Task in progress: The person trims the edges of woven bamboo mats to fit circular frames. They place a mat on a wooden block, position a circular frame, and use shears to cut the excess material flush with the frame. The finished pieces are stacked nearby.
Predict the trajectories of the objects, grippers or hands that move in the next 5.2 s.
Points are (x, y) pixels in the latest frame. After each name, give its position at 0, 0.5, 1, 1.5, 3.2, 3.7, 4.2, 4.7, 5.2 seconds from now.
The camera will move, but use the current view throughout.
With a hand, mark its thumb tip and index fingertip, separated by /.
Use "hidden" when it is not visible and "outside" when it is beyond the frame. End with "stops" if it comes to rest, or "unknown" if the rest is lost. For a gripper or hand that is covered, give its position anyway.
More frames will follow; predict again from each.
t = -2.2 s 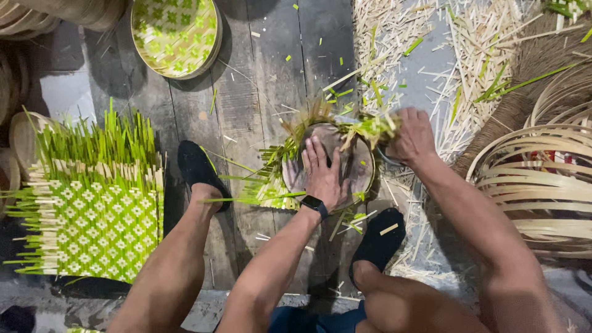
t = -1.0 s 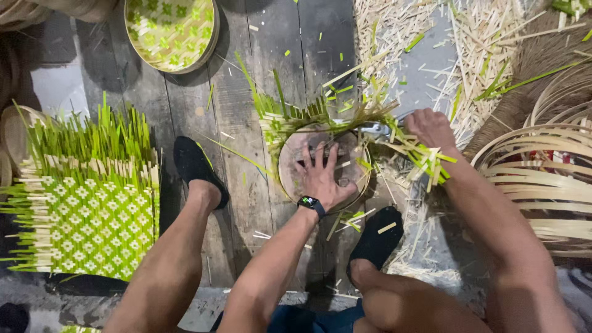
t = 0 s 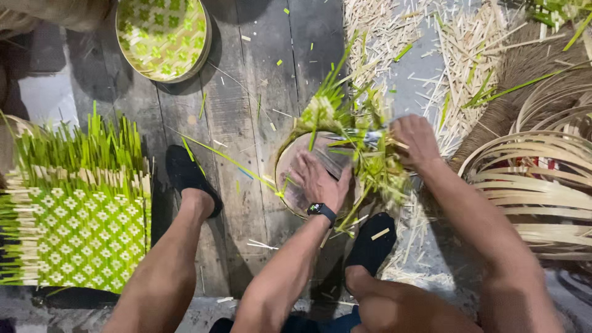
metal shears: (376, 137) (383, 137) (380, 137) (379, 135) (435, 117) stops
round wooden block: (320, 174) (321, 173) (321, 175) (321, 174) (328, 178) (332, 185) (330, 190) (318, 188) (325, 183)
round woven bamboo tray: (320, 174) (321, 174) (321, 175) (321, 174) (328, 179) (332, 185) (330, 190) (318, 188) (324, 184)
green woven mat offcut: (375, 157) (375, 157) (375, 157) (375, 157) (439, 65) (390, 81) stops
left hand: (350, 169)/(305, 150) (351, 182)/(319, 147) (347, 196)/(331, 149) (338, 203)/(342, 157) (394, 49)/(380, 47) (346, 147)/(344, 139) (340, 142)/(334, 134) (283, 168)/(277, 165) (292, 202)/(292, 209)
right hand: (397, 139)/(400, 126) (401, 137)/(407, 134) (405, 140)/(409, 136) (401, 133)/(405, 131) (441, 150)/(440, 149) (363, 184)/(366, 183) (368, 186)/(370, 186) (383, 183)/(392, 172) (362, 200)/(366, 203)

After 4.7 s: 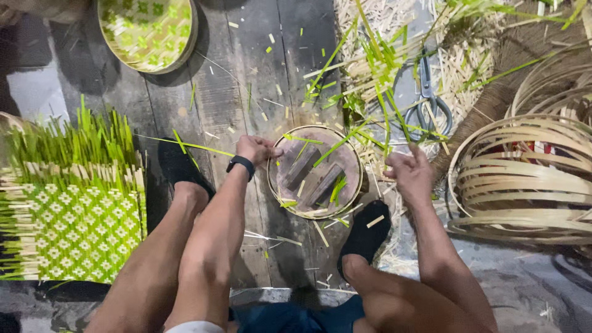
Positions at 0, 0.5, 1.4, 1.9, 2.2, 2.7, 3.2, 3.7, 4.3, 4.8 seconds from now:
round wooden block: (314, 172) (321, 167) (339, 153) (354, 180) (341, 169) (295, 158) stops
round woven bamboo tray: (314, 172) (321, 167) (328, 142) (301, 132) (254, 126) (305, 155) (312, 147) (283, 100) (155, 2) (145, 6)
left hand: (279, 152)/(272, 149) (289, 187)/(289, 193) (303, 182)/(286, 172) (257, 140)/(261, 132) (187, 121)/(205, 127) (249, 129)/(254, 138) (321, 188)/(307, 158) (261, 161)/(269, 147) (172, 61)/(178, 46) (155, 105)/(142, 77)
right hand: (380, 165)/(390, 155) (359, 184)/(363, 187) (349, 143)/(341, 136) (381, 172)/(371, 157) (352, 166)/(347, 160) (366, 155)/(366, 145) (369, 170)/(369, 167) (380, 205)/(384, 195) (380, 206)/(381, 198) (379, 198)/(382, 192)

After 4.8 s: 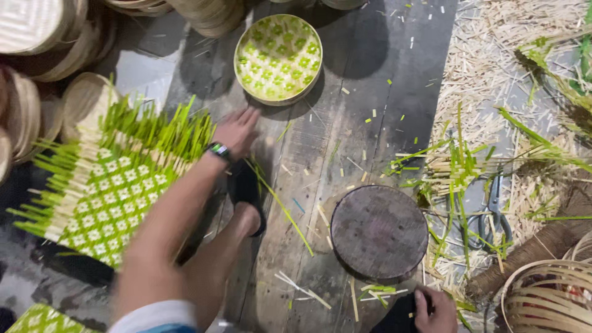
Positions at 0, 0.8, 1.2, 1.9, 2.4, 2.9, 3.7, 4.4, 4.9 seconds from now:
square green woven mat: (116, 194) (106, 210) (75, 158) (375, 225) (371, 221) (372, 221) (370, 222) (372, 233) (372, 233)
left hand: (250, 138)/(253, 113) (147, 240)/(146, 240) (64, 247)/(69, 235) (322, 224)/(310, 211) (316, 211)/(309, 206) (314, 209)/(308, 204) (316, 210)/(310, 205) (306, 200)/(284, 186) (355, 233)/(347, 212)
right hand: (417, 293)/(421, 287) (386, 276)/(378, 276) (399, 277)/(387, 275) (415, 245)/(416, 237) (415, 239)/(418, 230) (414, 239)/(418, 232) (456, 253)/(481, 249) outside outside

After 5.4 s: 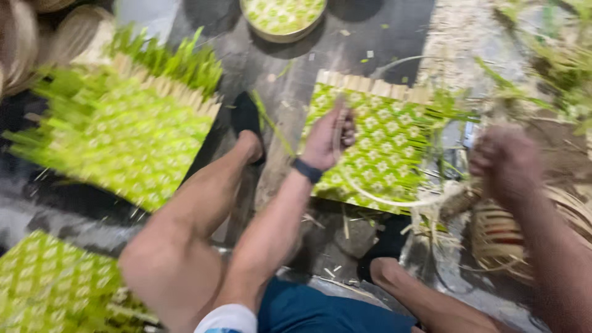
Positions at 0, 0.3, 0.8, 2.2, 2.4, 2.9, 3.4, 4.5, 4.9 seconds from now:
bamboo hoop frame: (407, 134) (397, 136) (406, 115) (410, 112) (406, 152) (392, 159) (375, 140) (357, 143) (358, 147)
left hand: (339, 99)/(354, 115) (332, 99)/(331, 123) (387, 117)/(384, 130) (336, 101)/(346, 116) (345, 107)/(346, 125) (338, 110)/(337, 127) (321, 106)/(323, 119) (319, 130)/(313, 127) (318, 133)/(311, 129)
right hand: (498, 140)/(494, 145) (482, 128)/(459, 133) (395, 156)/(418, 130) (492, 130)/(465, 134) (490, 145)/(467, 155) (471, 148)/(448, 162) (435, 152)/(434, 149) (399, 152)/(404, 149) (398, 154)/(404, 151)

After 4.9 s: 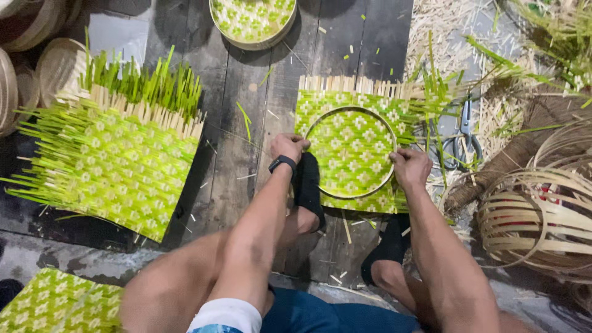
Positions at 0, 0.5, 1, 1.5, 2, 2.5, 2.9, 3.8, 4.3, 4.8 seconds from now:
square green woven mat: (353, 146) (353, 146) (359, 129) (358, 128) (357, 130) (357, 130) (355, 132) (350, 147) (351, 146) (343, 152)
bamboo hoop frame: (351, 153) (348, 155) (361, 139) (359, 135) (357, 139) (358, 134) (355, 136) (350, 148) (351, 149) (343, 154)
left hand: (306, 143)/(300, 139) (304, 145)/(300, 144) (360, 97)/(359, 89) (356, 99)/(352, 98) (356, 101)/(353, 97) (358, 101)/(357, 97) (356, 100)/(350, 105) (355, 108)/(341, 116) (352, 109)/(337, 107) (313, 116)/(309, 126)
right hand: (393, 155)/(399, 150) (393, 156)/(399, 153) (324, 184)/(332, 150) (327, 179)/(327, 157) (319, 174)/(321, 158) (362, 121)/(364, 106) (368, 107)/(368, 107) (382, 123)/(378, 132) (371, 108)/(370, 107) (321, 108)/(341, 119)

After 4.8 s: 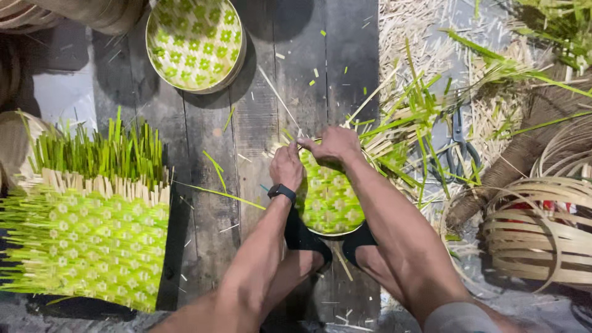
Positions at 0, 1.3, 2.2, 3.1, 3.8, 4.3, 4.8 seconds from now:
round wooden block: hidden hidden (347, 166) (337, 169) (341, 171) stops
green woven mat offcut: (423, 106) (423, 106) (423, 106) (423, 106) (423, 106) (430, 88) hidden
square green woven mat: (331, 187) (323, 211) (344, 177) stops
bamboo hoop frame: (331, 190) (323, 214) (346, 192) (336, 171) (341, 173) (341, 173) (337, 176)
left hand: (292, 145)/(291, 154) (247, 169)/(255, 175) (260, 161)/(278, 154) (358, 171)/(303, 157) (359, 178)/(321, 142) stops
right hand: (298, 142)/(324, 142) (433, 195)/(443, 186) (443, 168)/(421, 168) (418, 164)/(441, 151) (445, 163)/(459, 150) (462, 165)/(470, 159) (531, 98)/(525, 115)

